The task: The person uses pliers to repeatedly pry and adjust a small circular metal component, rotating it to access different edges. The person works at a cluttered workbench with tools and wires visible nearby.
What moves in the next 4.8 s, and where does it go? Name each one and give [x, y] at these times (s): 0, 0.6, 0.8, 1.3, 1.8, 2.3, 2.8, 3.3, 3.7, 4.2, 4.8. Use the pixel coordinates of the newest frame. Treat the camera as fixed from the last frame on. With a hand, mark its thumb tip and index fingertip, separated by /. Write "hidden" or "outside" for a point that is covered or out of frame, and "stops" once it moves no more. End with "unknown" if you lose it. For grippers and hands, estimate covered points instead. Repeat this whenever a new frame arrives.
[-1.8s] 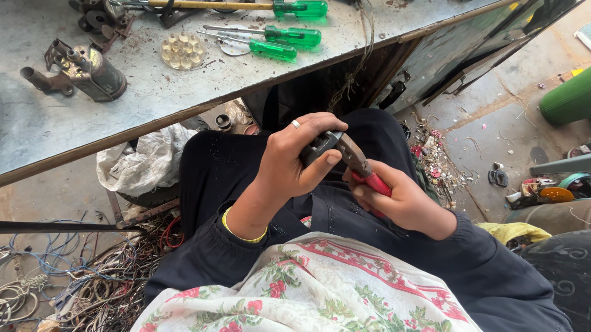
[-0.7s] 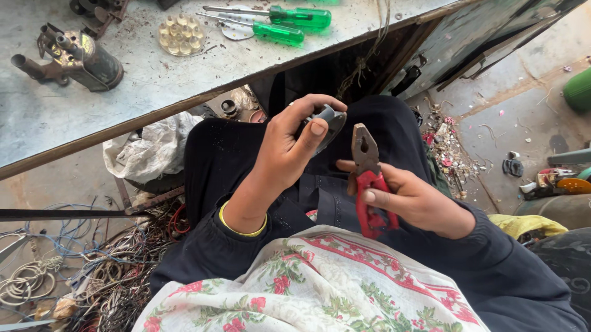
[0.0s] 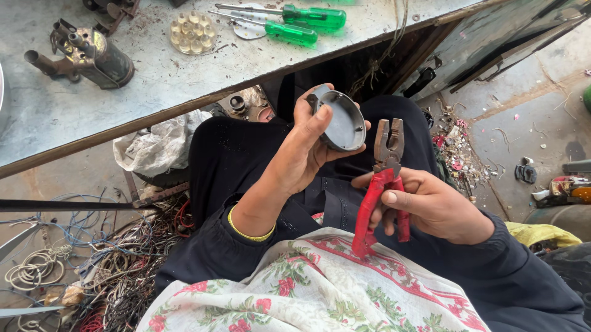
round dark gray metal housing: [339, 121] [286, 101] [273, 100] [301, 107] [317, 118] [299, 112] [323, 132] [291, 137] [288, 137] [287, 143] [304, 134]
red-handled pliers: [384, 181] [379, 159] [371, 155] [379, 187] [362, 127] [349, 180] [352, 170] [310, 172] [308, 169] [310, 178] [326, 168]
left hand: [321, 106]/[331, 86] [258, 90]/[286, 56] [243, 86]/[273, 66] [280, 90]/[304, 79] [306, 102]/[314, 92] [273, 96]/[306, 75] [299, 120]/[326, 95] [291, 129]/[283, 109] [276, 125]/[272, 118] [270, 134]/[274, 125] [240, 116]/[312, 94]
right hand: [385, 193]/[360, 183] [387, 167]/[362, 159] [371, 171]/[351, 150] [372, 178]/[368, 151] [369, 139]/[361, 110] [359, 191]/[343, 181] [359, 180]/[341, 170] [321, 171]/[303, 173] [329, 193]/[302, 172] [337, 215]/[304, 179] [342, 198]/[315, 162]

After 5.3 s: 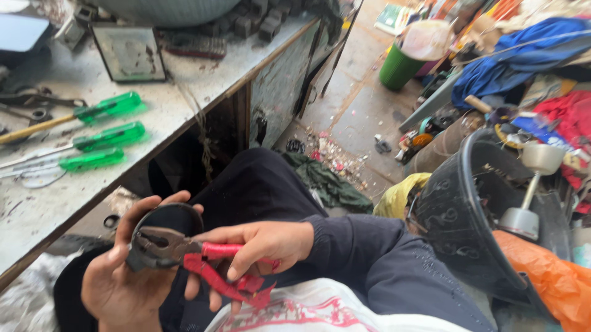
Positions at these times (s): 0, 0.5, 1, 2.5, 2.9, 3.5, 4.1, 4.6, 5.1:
round dark gray metal housing: [164, 235] [161, 237] [163, 231] [193, 218] [207, 211] [201, 207] [197, 217] [197, 224] [209, 227]
red-handled pliers: [203, 256] [199, 263] [202, 263] [256, 240] [250, 247] [254, 226] [254, 248] [248, 262] [252, 268]
left hand: [116, 245]/[157, 198] [123, 240]/[147, 215] [144, 236]/[145, 211] [181, 209]/[204, 194] [194, 201]/[214, 183] [196, 198]/[208, 184] [133, 209]/[198, 184] [152, 220]/[210, 193] [200, 214]/[224, 204]
right hand: [236, 276]/[190, 253] [233, 281]/[193, 265] [234, 281]/[194, 265] [276, 256]/[241, 229] [270, 266]/[222, 239] [255, 252]/[228, 211] [263, 259]/[238, 244] [259, 266]/[233, 257] [264, 277]/[238, 263]

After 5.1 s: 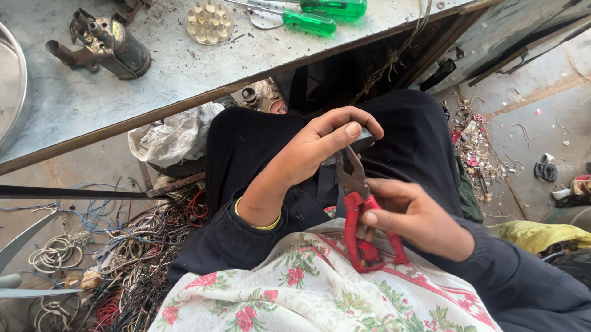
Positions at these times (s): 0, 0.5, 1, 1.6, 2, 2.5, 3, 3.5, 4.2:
round dark gray metal housing: [353, 144] [351, 144] [348, 146] [348, 140] [341, 139] [346, 136] [337, 136] [345, 146] [341, 152]
red-handled pliers: [360, 202] [357, 201] [356, 202] [367, 195] [364, 193] [362, 197] [366, 190] [361, 194] [355, 198]
left hand: [356, 127]/[375, 131] [355, 130]/[372, 132] [353, 136]/[370, 137] [334, 128]/[372, 124] [334, 128]/[362, 129] [335, 123]/[363, 124] [292, 91]/[356, 111] [315, 99]/[370, 129] [344, 132]/[368, 145]
right hand: [369, 217]/[347, 190] [373, 244]/[348, 176] [366, 243]/[340, 181] [375, 215]/[337, 194] [370, 216]/[348, 206] [355, 220]/[343, 204] [361, 202]/[340, 181] [358, 208]/[337, 193] [357, 213]/[334, 194]

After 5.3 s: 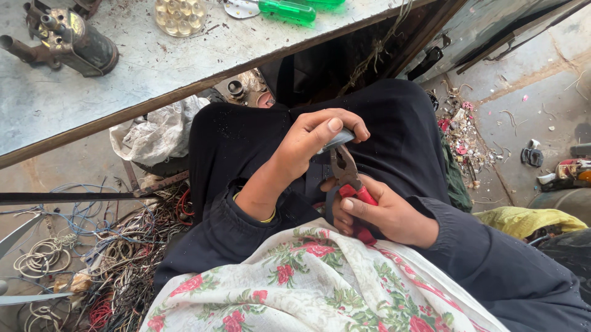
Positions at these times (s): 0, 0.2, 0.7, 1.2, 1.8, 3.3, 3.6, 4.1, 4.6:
round dark gray metal housing: [336, 140] [337, 139] [329, 124] [340, 128] [345, 145] [345, 164] [343, 159] [339, 161] [344, 154]
red-handled pliers: [352, 191] [359, 186] [392, 154] [389, 147] [382, 169] [385, 172] [384, 177] [385, 168] [388, 152]
left hand: [338, 122]/[359, 133] [334, 123]/[353, 129] [283, 84]/[328, 91] [321, 99]/[356, 116] [324, 108]/[365, 144] [352, 147]/[366, 145] [355, 181]/[370, 148] [357, 167]/[364, 151] [356, 146]/[364, 134]
right hand: [346, 205]/[324, 191] [345, 195]/[332, 177] [389, 157]/[375, 147] [394, 154]/[372, 130] [391, 180]/[376, 147] [394, 177]/[382, 157] [394, 184]/[380, 162] [391, 169]/[383, 145] [377, 178]/[384, 122]

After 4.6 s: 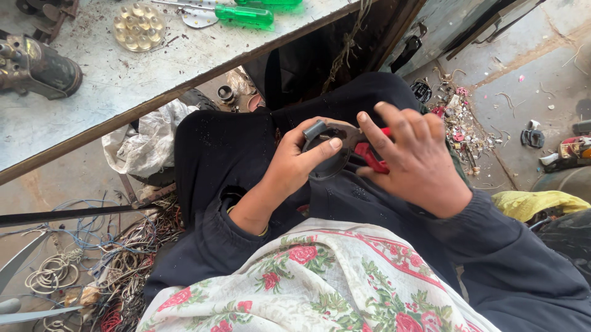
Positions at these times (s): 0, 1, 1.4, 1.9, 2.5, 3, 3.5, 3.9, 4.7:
round dark gray metal housing: [326, 152] [330, 156] [324, 144] [329, 126] [301, 139] [277, 149] [311, 182] [311, 189] [308, 186]
red-handled pliers: [369, 148] [374, 148] [390, 132] [387, 134] [395, 132] [355, 134] [344, 142] [345, 149] [349, 138]
left hand: [337, 144]/[345, 131] [333, 153]/[340, 130] [324, 143]/[327, 126] [333, 152]/[331, 96] [321, 160]/[304, 105] [300, 168]/[264, 110] [330, 203]/[308, 143] [330, 228]/[310, 151] [325, 202]/[311, 159]
right hand: [362, 174]/[362, 118] [375, 155]/[361, 115] [380, 153]/[374, 109] [385, 166]/[375, 129] [384, 145]/[391, 114] [354, 154]/[345, 122] [338, 171]/[329, 149] [345, 170]/[327, 159] [341, 165]/[328, 143]

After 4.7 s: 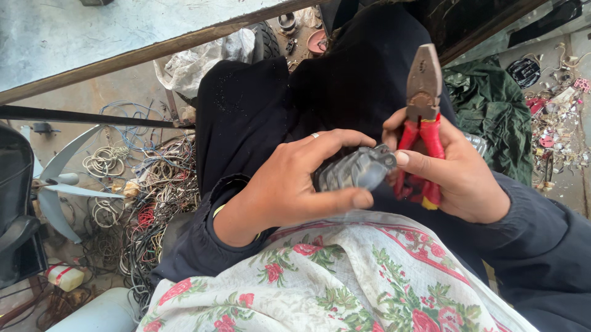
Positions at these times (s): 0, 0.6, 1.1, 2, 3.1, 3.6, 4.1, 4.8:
round dark gray metal housing: [355, 172] [374, 160] [377, 150] [295, 70] outside outside outside [292, 131]
red-handled pliers: [422, 126] [426, 121] [423, 125] [417, 115] [378, 115] [370, 109] [368, 113] [386, 188]
left hand: [370, 204]/[368, 144] [356, 172]/[357, 136] [343, 160]/[367, 134] [312, 123]/[296, 100] outside outside outside [254, 85]/[290, 97]
right hand: [400, 157]/[393, 124] [403, 145]/[399, 121] [406, 144]/[397, 124] [404, 122]/[394, 114] [362, 121]/[359, 116] [352, 114]/[348, 111] [352, 125]/[350, 112] [384, 209]/[367, 177]

